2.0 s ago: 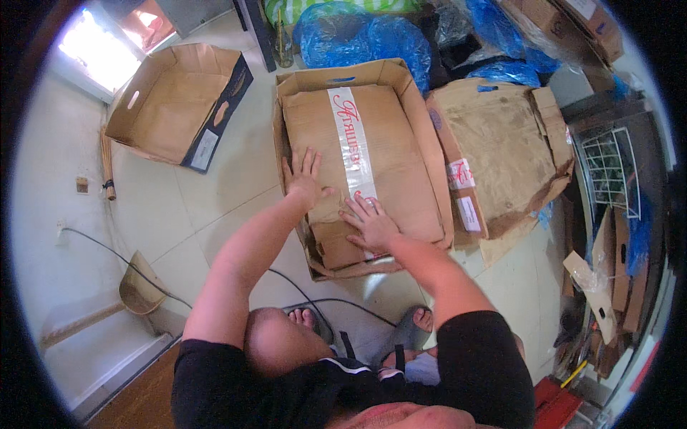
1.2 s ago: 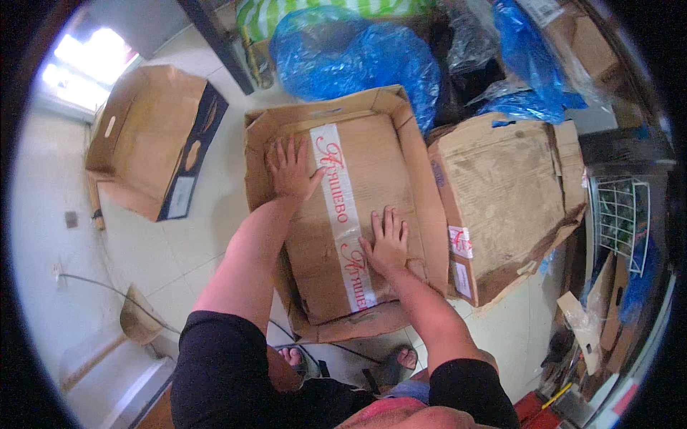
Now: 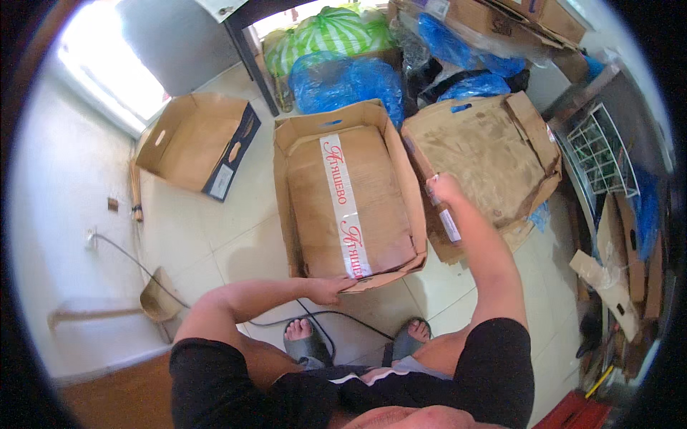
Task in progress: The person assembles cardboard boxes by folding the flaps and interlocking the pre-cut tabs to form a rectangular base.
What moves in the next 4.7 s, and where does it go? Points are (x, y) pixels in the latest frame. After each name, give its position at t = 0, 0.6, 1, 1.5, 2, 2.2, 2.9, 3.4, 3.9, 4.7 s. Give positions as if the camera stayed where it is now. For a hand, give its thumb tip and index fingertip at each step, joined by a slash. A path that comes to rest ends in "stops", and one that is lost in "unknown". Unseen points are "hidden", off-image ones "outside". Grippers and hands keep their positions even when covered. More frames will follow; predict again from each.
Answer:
open cardboard box with red-lettered white tape: (349, 196) (348, 213) (348, 206) (346, 209) (350, 207) (353, 207) (353, 208) (355, 209) (352, 212) (352, 220)
left hand: (341, 304)/(355, 281) (286, 249)/(267, 245) (293, 275)/(291, 278) (277, 280)/(284, 285) (284, 283)/(280, 281) (288, 278)/(283, 282) (284, 270)/(277, 274) (293, 270)/(292, 274) (296, 277)/(296, 278) (298, 286)/(302, 282)
right hand: (430, 181)/(437, 187) (427, 180)/(432, 161) (307, 284)/(297, 279) (283, 282)/(293, 276) (290, 276)/(297, 279) (301, 276)/(309, 283) (314, 266)/(315, 278) (298, 277)/(298, 273) (295, 307)/(296, 293) (292, 317)/(296, 300)

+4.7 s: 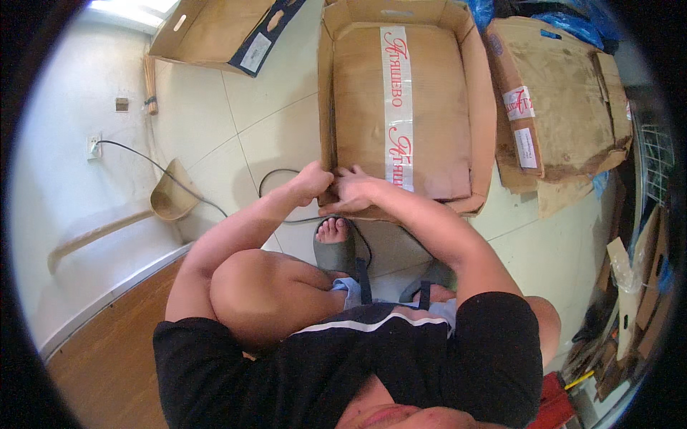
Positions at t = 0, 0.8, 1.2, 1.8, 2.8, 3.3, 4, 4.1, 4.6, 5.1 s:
open cardboard box with red-lettered white tape: (403, 109) (401, 111) (393, 105) (402, 114) (395, 109) (392, 114) (393, 126) (399, 126) stops
left hand: (329, 181)/(334, 176) (337, 182)/(343, 174) (357, 88)/(358, 52) (331, 23)/(334, 15) (332, 30)/(328, 34) (340, 43)/(340, 40) (328, 52)/(339, 43) (331, 48)/(339, 42) (341, 50)/(341, 50) (340, 51)/(342, 48)
right hand: (322, 219)/(325, 198) (351, 201)/(341, 176) (370, 59)/(381, 25) (389, 94)/(401, 69) (345, 25)/(343, 24) (344, 28)/(349, 29) (364, 50)/(354, 45) (378, 54)/(369, 48) (339, 33)/(345, 52) (352, 36)/(351, 53)

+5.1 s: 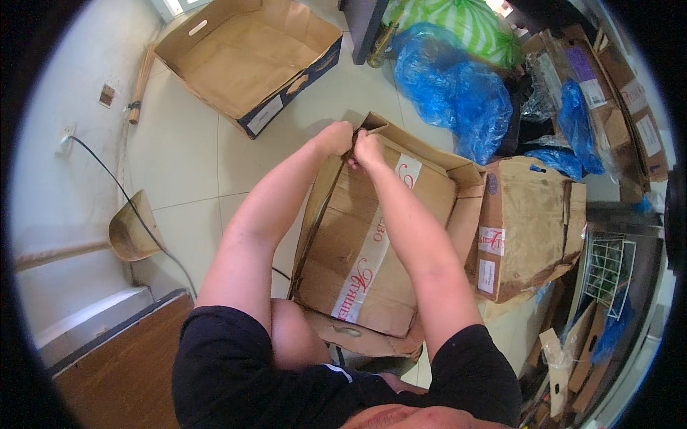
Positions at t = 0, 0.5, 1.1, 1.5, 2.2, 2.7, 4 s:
left hand: (346, 141)/(348, 137) (325, 133)/(327, 128) (346, 134)/(338, 132) (339, 130)/(333, 132) stops
right hand: (362, 129)/(356, 147) (376, 150)/(383, 166) (364, 151)/(363, 160) (383, 151)/(395, 163) (378, 133)/(381, 144) (381, 142)/(384, 148) (429, 175)/(434, 173)

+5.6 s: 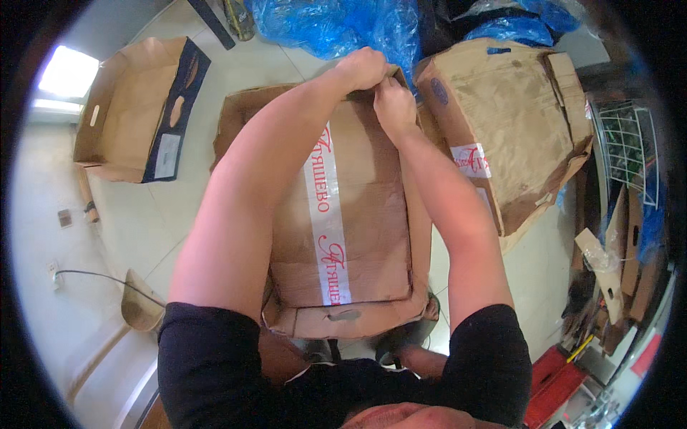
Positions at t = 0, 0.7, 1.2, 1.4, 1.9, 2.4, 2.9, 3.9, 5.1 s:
torn cardboard scrap with a rounded edge: hidden (372, 96) (388, 105) (395, 110) (369, 216) stops
small squarish torn cardboard scrap: hidden hidden hidden hidden hidden hidden (359, 93) (370, 133) (404, 257)
left hand: (386, 67)/(376, 70) (381, 63)/(371, 60) (385, 77)/(377, 66) (383, 79)/(379, 68) (376, 73)/(365, 66) (383, 71)/(371, 67) (382, 68)/(372, 63) (383, 65)/(383, 46) (418, 303)/(403, 287)
right hand: (380, 86)/(381, 84) (364, 103)/(365, 99) (386, 120)/(388, 120) (392, 133)/(394, 135) (358, 119)/(359, 103) (371, 83)/(377, 89) (364, 106)/(370, 109) (354, 180)/(354, 151) (414, 270)/(429, 281)

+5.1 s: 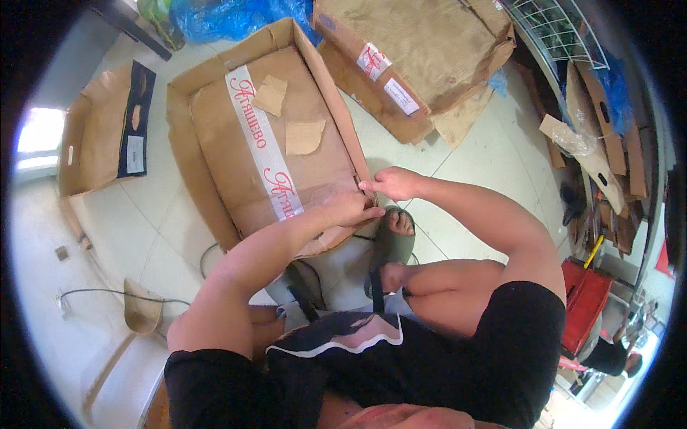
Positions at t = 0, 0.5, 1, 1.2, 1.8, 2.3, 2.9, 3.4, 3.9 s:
open cardboard box with red-lettered white tape: (268, 139) (270, 142) (268, 141) (270, 141) (266, 147) (267, 144) (254, 151) (252, 154) (242, 145)
left hand: (381, 212)/(364, 205) (346, 207)/(342, 216) (351, 203)/(336, 203) (361, 218)/(341, 215) (352, 217)/(342, 233) (333, 213)/(326, 214) (311, 188)/(307, 184) (342, 211)/(331, 213) (281, 213)/(277, 208)
right hand: (364, 180)/(388, 191) (367, 188)/(385, 196) (360, 188)/(378, 199) (358, 185)/(378, 195) (356, 223)/(360, 237) (359, 222)/(370, 233) (365, 209)/(377, 217) (360, 196)/(367, 207) (351, 188)/(355, 198)

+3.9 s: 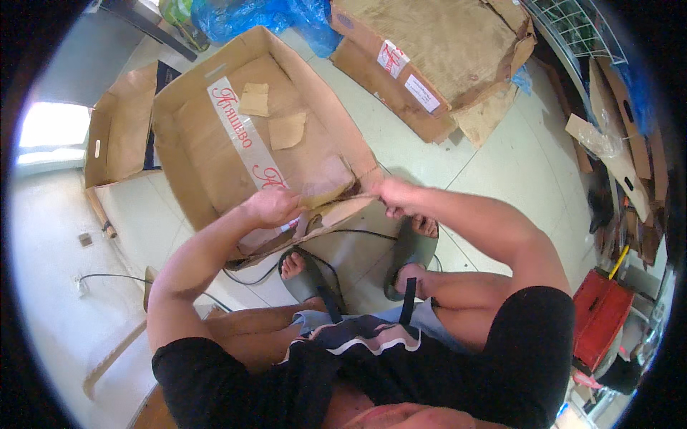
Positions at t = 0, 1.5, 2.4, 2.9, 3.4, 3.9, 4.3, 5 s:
open cardboard box with red-lettered white tape: (261, 142) (288, 146) stops
stained flattened cardboard box: (440, 51) (440, 51) (347, 82) (342, 93) (291, 120) (228, 86) (208, 126) (242, 113)
left hand: (299, 210)/(295, 205) (335, 167)/(331, 135) (240, 127)/(228, 126) (228, 125)/(229, 129) (169, 140)/(171, 143) (247, 178)/(240, 171) (277, 210)/(266, 205) (246, 200)/(232, 185)
right hand: (372, 186)/(375, 197) (364, 150)/(346, 130) (330, 200)/(333, 189) (295, 172)/(297, 154) (234, 196)/(232, 174) (275, 190)/(259, 176) (300, 150)/(292, 118) (352, 96)/(361, 93)

